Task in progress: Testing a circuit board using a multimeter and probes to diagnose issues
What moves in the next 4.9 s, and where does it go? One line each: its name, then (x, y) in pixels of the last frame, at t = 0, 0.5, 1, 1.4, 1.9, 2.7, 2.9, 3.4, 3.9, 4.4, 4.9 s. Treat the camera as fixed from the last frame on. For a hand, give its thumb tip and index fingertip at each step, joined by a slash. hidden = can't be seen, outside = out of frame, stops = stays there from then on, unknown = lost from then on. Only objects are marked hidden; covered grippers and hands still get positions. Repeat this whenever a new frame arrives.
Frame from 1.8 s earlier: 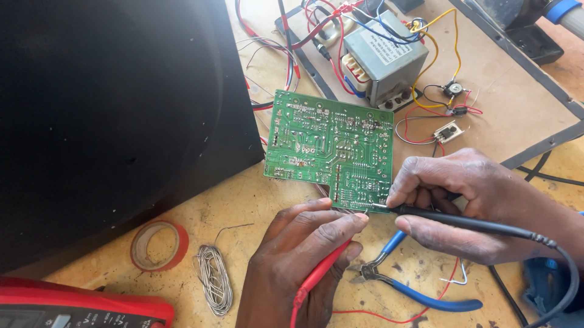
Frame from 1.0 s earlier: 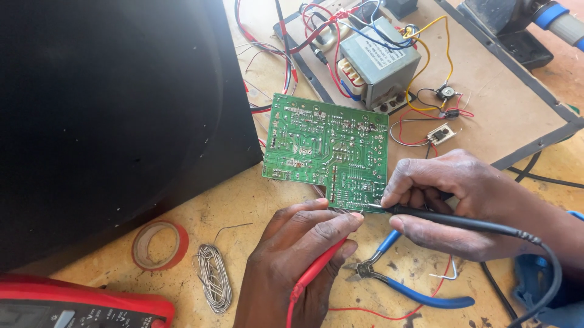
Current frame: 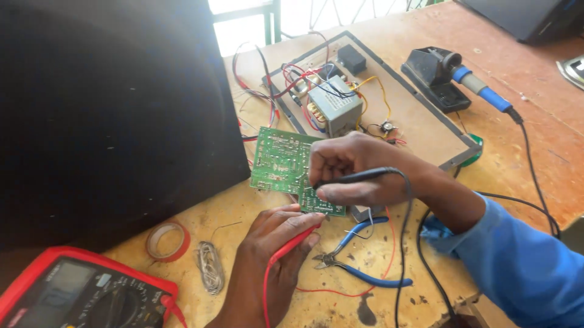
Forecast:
black multimeter probe: (354, 178) (362, 181) (367, 181) (368, 181) (374, 177) (377, 178) (375, 178) (382, 175) (369, 177) (371, 180) (375, 178)
left hand: (316, 233)/(323, 216) (317, 233)/(322, 214) (316, 233)/(321, 214) (317, 238)/(323, 221) (315, 234)/(322, 217) (315, 232)/(322, 215) (313, 233)/(321, 215) (313, 235)/(323, 217) (300, 240)/(312, 219) (301, 243)/(316, 218) (313, 239)/(320, 217)
right hand: (317, 195)/(320, 190) (318, 193)/(329, 193) (326, 199)/(336, 197) (324, 198)/(335, 196) (328, 196)/(336, 194) (334, 204)/(347, 203) (332, 207)/(348, 206) (332, 206)/(355, 203) (344, 201)/(349, 198) (344, 202)/(352, 199) (336, 204)/(350, 199)

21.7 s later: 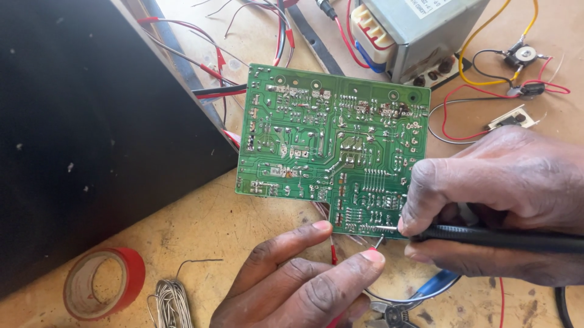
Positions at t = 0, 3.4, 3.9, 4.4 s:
red multimeter probe: (338, 320) (330, 325) outside outside
black multimeter probe: (500, 239) hidden hidden (511, 244)
left hand: (374, 284)/(375, 253) (360, 288)/(373, 255) (364, 299)/(375, 256) (365, 302)/(383, 259)

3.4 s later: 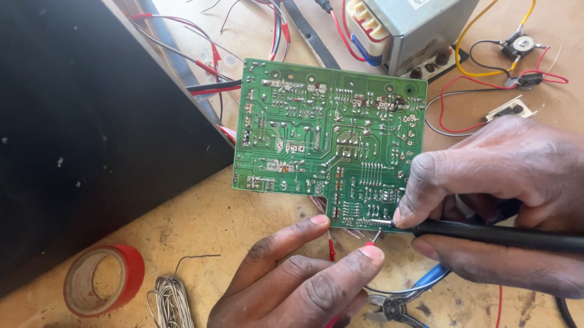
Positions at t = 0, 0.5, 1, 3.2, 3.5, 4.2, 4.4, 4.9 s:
red multimeter probe: (332, 322) (330, 327) outside (316, 318) (313, 320) (312, 318) (310, 320) (307, 326)
black multimeter probe: hidden hidden (515, 238) hidden (528, 254) (531, 260) stops
left hand: (361, 285)/(375, 251) (365, 295)/(377, 252) (367, 298)/(385, 254) (354, 300)/(368, 257) (353, 299)/(363, 258) (350, 306)/(345, 260) (348, 307)/(345, 262) (349, 302)/(347, 269)

